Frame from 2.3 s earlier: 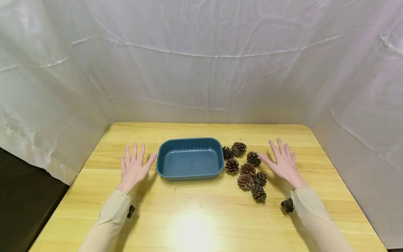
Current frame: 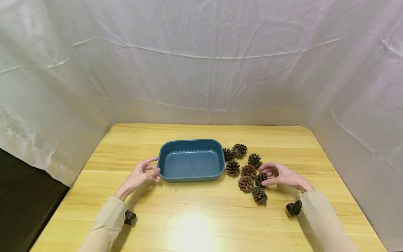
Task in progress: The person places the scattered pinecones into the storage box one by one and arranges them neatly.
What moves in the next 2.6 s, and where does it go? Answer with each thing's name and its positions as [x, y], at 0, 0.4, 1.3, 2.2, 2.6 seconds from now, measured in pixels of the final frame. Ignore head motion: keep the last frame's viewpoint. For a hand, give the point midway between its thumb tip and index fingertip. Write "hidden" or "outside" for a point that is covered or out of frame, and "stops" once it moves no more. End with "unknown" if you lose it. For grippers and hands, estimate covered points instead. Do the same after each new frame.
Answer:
brown pinecone: [262, 180] [265, 178] [264, 163] [257, 151] [251, 147]
right hand: [263, 177] [262, 177] [262, 162] [255, 147] [248, 143]

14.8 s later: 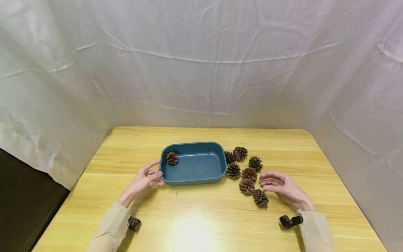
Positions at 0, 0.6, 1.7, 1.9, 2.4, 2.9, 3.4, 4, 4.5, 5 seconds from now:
brown pinecone: [260, 198] [260, 198] [260, 198] [260, 196] [262, 189] [263, 184] [263, 175] [263, 165] [258, 158] [251, 154]
right hand: [264, 183] [264, 190] [263, 192] [264, 191] [264, 187] [265, 181] [263, 176] [267, 164] [262, 157] [250, 152]

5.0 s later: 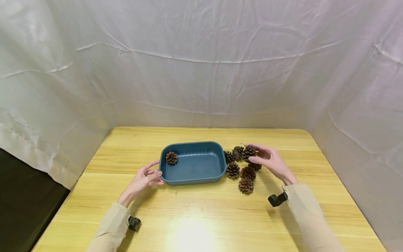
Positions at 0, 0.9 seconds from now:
brown pinecone: [250, 153] [236, 148]
right hand: [249, 151] [236, 145]

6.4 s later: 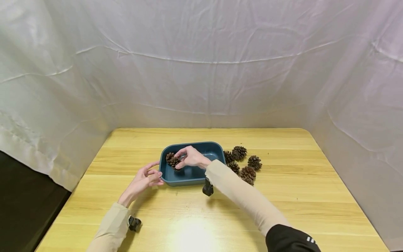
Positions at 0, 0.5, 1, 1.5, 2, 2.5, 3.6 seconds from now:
brown pinecone: [176, 163] [176, 166] [175, 168] [174, 170] [173, 170] [170, 171] [169, 171]
right hand: [176, 163] [175, 166] [174, 168] [173, 169] stops

